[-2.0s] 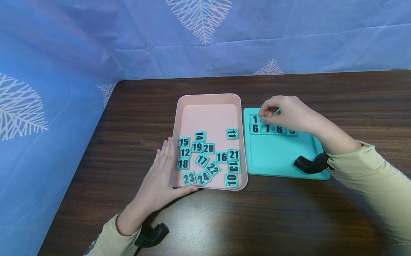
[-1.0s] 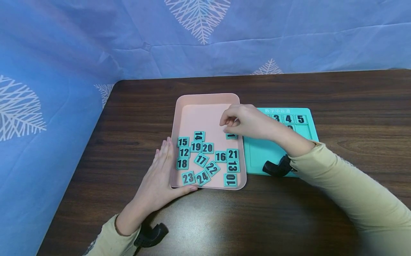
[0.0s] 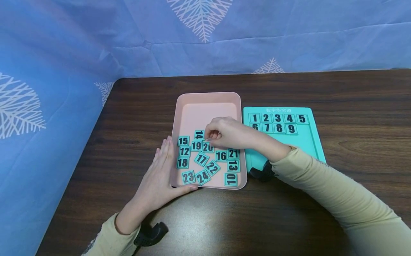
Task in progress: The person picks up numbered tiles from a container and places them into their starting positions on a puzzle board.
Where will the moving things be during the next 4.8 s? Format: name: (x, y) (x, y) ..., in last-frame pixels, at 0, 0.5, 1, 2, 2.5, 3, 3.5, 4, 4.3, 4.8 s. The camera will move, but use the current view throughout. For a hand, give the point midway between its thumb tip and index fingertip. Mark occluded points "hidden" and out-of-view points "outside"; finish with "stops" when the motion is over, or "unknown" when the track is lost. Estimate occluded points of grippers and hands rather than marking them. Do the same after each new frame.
teal number 10 tile: (231, 179) (231, 179) (231, 179) (230, 177) (231, 165) (250, 144) (281, 130) (304, 127) stops
right hand: (213, 142) (215, 150) (227, 174) (233, 174) (234, 160) (257, 140) (290, 124) (310, 119) stops

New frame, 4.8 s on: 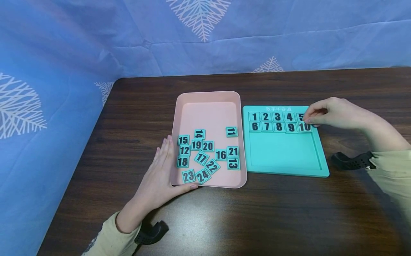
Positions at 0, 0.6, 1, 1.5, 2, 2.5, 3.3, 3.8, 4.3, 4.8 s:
teal number 11 tile: (231, 132) (231, 132) (231, 132) (231, 132) (231, 132) (231, 132) (225, 127) (232, 125) (244, 122) (257, 128)
right hand: (310, 120) (309, 120) (307, 120) (273, 113) (239, 119) (233, 134) (225, 130) (236, 128) (251, 120) (261, 124)

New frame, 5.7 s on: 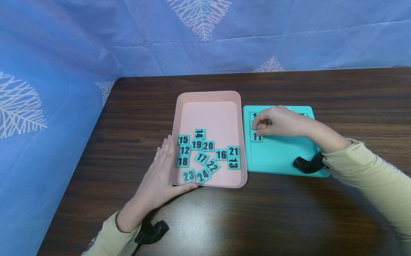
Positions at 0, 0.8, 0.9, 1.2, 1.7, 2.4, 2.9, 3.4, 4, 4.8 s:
right hand: (260, 134) (259, 135) (259, 135) (259, 135) (259, 134) (249, 126) (218, 129) (191, 135) (190, 151) (190, 153)

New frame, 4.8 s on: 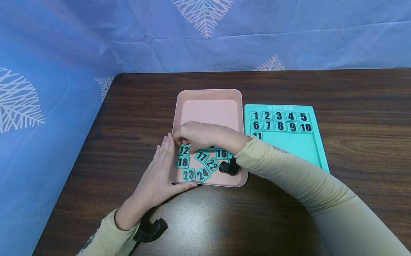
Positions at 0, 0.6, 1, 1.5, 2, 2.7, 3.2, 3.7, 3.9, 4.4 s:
teal number 12 tile: (184, 150) (184, 149) (189, 145) (209, 142) (247, 129) (271, 134) stops
right hand: (190, 151) (191, 151) (196, 146) (216, 141) (252, 127) (274, 129) stops

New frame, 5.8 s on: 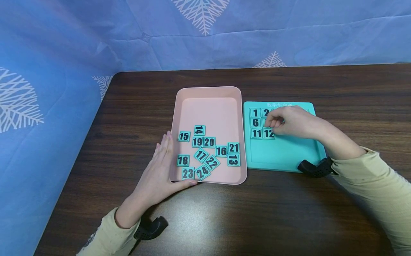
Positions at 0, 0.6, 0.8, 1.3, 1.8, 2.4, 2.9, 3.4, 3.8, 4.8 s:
teal number 13 tile: (234, 160) (234, 160) (234, 160) (234, 160) (234, 160) (234, 160) (234, 160) (233, 160) (232, 160) (237, 133)
right hand: (275, 128) (272, 128) (268, 125) (243, 119) (221, 121) (212, 132) (226, 155) (233, 163) (232, 161) (239, 131)

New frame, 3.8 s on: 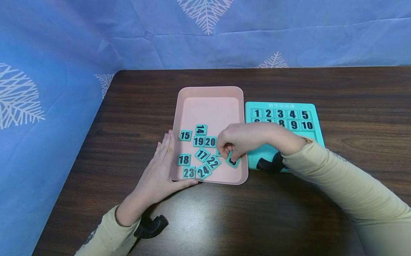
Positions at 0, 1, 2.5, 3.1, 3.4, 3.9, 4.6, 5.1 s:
teal number 13 tile: (233, 160) (239, 133) (283, 134) stops
right hand: (234, 161) (241, 131) (289, 136) (289, 135) (288, 136) (289, 137) (288, 137) (267, 123)

